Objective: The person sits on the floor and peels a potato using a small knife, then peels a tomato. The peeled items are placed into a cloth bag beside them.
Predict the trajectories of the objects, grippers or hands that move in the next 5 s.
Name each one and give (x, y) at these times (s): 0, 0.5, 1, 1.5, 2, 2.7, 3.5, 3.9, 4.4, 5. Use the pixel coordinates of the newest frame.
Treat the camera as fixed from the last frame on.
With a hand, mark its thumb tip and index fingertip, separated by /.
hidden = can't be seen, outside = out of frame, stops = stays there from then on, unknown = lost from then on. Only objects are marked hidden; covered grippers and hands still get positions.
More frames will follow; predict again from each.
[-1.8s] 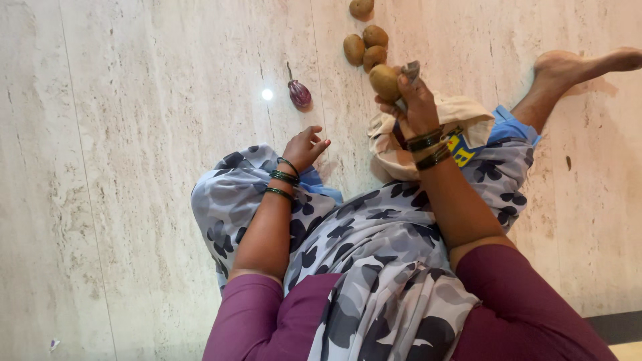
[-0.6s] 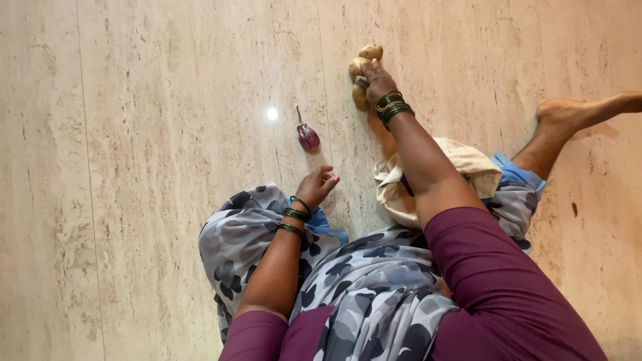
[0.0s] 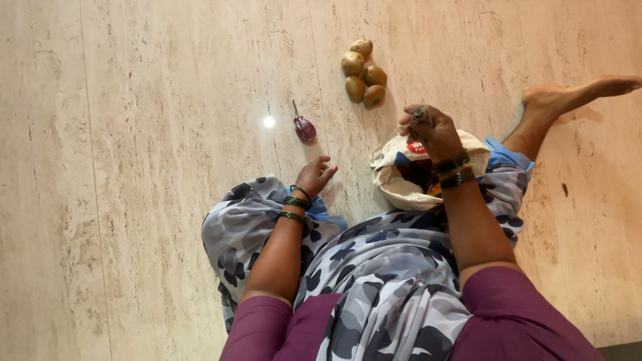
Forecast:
small purple eggplant: hidden hidden hidden hidden (434, 157) (353, 184) (331, 161) (335, 162) (342, 169) (345, 186)
small grey cloth: (419, 114) hidden hidden hidden (438, 163) (372, 179) (374, 178) (370, 169) (352, 174) (356, 180)
left hand: (335, 168)/(327, 159) (335, 170)/(326, 160) (336, 171)/(327, 162) (335, 172)/(326, 163) (336, 172)/(327, 161) (342, 179)/(349, 160) (335, 167)/(328, 150) (336, 167)/(332, 152) (333, 163)/(343, 173) (347, 181)/(353, 186)
right hand: (414, 118)/(408, 110) (418, 163)/(424, 163) (404, 159)/(415, 145) (394, 159)/(410, 143) (426, 166)/(439, 146) (362, 187)/(361, 171) (377, 171)/(371, 162) (377, 171)/(373, 162) (356, 185)/(351, 175) (355, 182)/(351, 172)

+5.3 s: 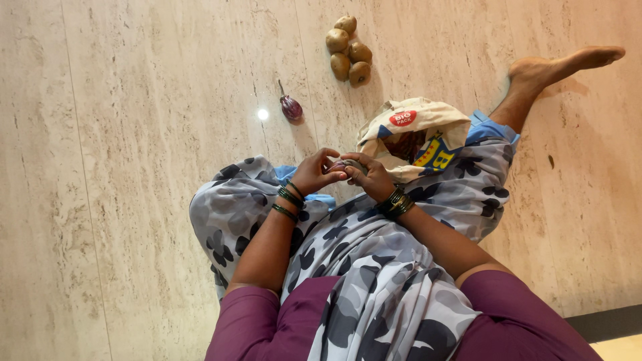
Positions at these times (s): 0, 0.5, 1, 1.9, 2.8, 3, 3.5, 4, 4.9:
small purple eggplant: (340, 169) (337, 156) (339, 161) (339, 158) (337, 158) (340, 159) (339, 155) (342, 164) (341, 163)
left hand: (343, 176)/(336, 157) (323, 149)/(343, 155) (337, 160)/(342, 154) (331, 154)/(337, 160) (328, 151)/(339, 160) (332, 154)/(339, 159) (327, 149)/(342, 163) (336, 157)/(340, 162) (335, 155)/(341, 161)
right hand: (348, 169)/(343, 158) (350, 164)/(349, 150) (350, 158)/(345, 146) (348, 160)/(346, 144) (346, 165)/(342, 150) (349, 159)/(347, 144) stops

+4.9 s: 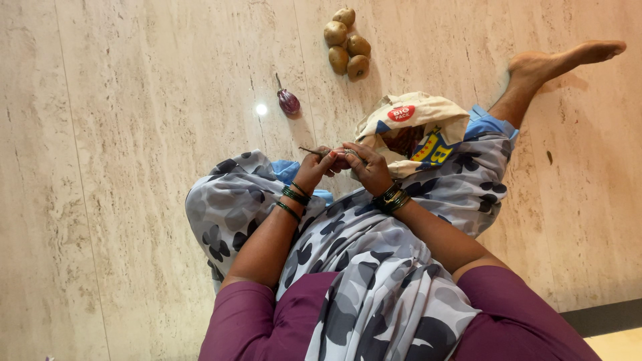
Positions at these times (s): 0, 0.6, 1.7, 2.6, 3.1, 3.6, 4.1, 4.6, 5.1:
small purple eggplant: (339, 159) (336, 157) (341, 158) (341, 157) (319, 144) (332, 150) (335, 163) (334, 160) (337, 166)
small grey cloth: (352, 154) (350, 160) (355, 153) (358, 161) (362, 157) (367, 153) (346, 156) (355, 160) (350, 162)
left hand: (333, 152)/(339, 158) (328, 148)/(340, 157) (336, 157)/(340, 152) (336, 158)/(338, 153) (309, 139)/(321, 136) (325, 145)/(331, 143) (332, 149)/(340, 158) (339, 158)/(336, 146) (334, 154)/(339, 161)

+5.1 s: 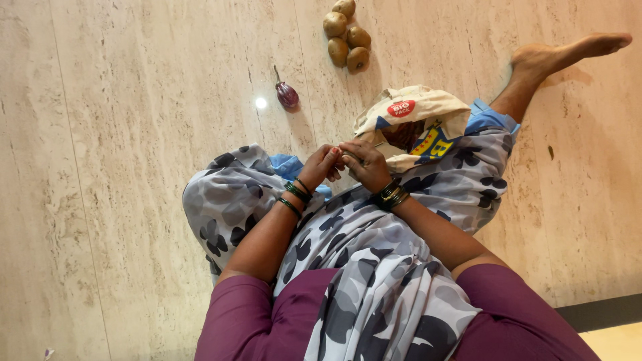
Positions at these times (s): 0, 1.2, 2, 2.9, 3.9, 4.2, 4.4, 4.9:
small purple eggplant: (337, 160) (256, 92) (253, 89) (234, 86) (238, 93) stops
small purple eggplant: (287, 95) (287, 95) (277, 91) (264, 90) stops
small grey cloth: (350, 156) (399, 151) (405, 170) (413, 137) hidden hidden hidden (410, 140)
left hand: (334, 149)/(340, 155) (262, 93)/(250, 93) (292, 98)/(262, 88) (250, 94)/(240, 86) (281, 133)/(271, 122) (281, 134)/(271, 123) (282, 134)/(272, 124) (285, 132)/(278, 120)
right hand: (345, 159)/(343, 144) (396, 150)/(391, 139) (404, 155)/(398, 145) (401, 138)/(405, 132) (362, 130)/(362, 123) (362, 126)/(370, 119) (376, 127)/(380, 118) (392, 142)/(399, 124)

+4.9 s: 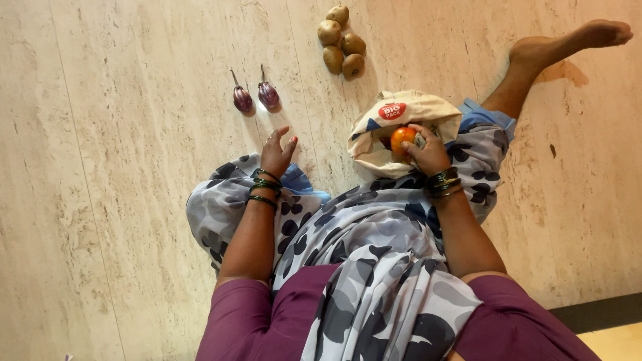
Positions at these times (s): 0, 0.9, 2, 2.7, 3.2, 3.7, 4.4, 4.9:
red-orange tomato: (403, 140) (302, 185) (351, 121) (351, 163) (357, 167) (350, 157) (341, 153) (344, 156)
small grey cloth: (419, 141) (468, 139) (504, 79) (471, 83) (373, 133) (364, 136) (352, 128) (370, 127)
cream printed cloth bag: (403, 133) (403, 133) (417, 100) (410, 110) stops
left hand: (295, 139)/(288, 128) (292, 171)/(306, 170) (343, 107)/(355, 90) (358, 146)/(360, 146) (364, 151)/(372, 149) (355, 141)/(361, 138) (338, 134)/(349, 132) (336, 134)/(351, 136)
right hand: (401, 144)/(407, 126) (459, 142)/(457, 126) (474, 83)/(471, 58) (465, 80)/(466, 63) (381, 112)/(371, 96) (371, 134)/(361, 112) (367, 138)/(371, 103) (368, 129)/(366, 122)

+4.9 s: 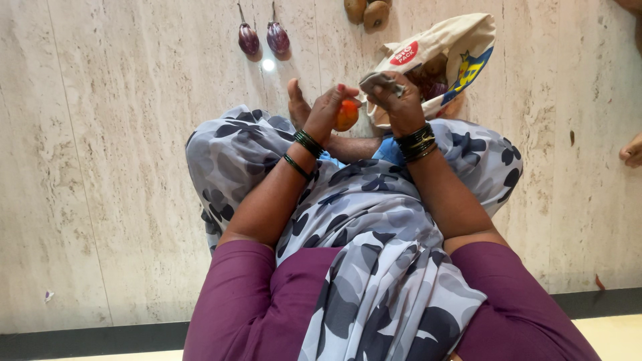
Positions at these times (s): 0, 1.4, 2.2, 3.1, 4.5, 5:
red-orange tomato: (345, 114) (349, 100) (350, 105) (349, 106) (341, 84) (365, 100)
small grey cloth: (379, 83) (366, 99) (362, 100) (364, 99) (366, 92) (383, 90)
left hand: (339, 87)/(356, 92) (340, 91)/(349, 83) (344, 93)/(353, 90) (342, 93)/(351, 92) (327, 77)/(340, 72) (355, 85)/(365, 87)
right hand: (377, 86)/(376, 77) (369, 100)/(360, 80) (364, 103)/(356, 82) (361, 98)/(358, 83) (361, 93)/(358, 75) (378, 89)/(375, 73)

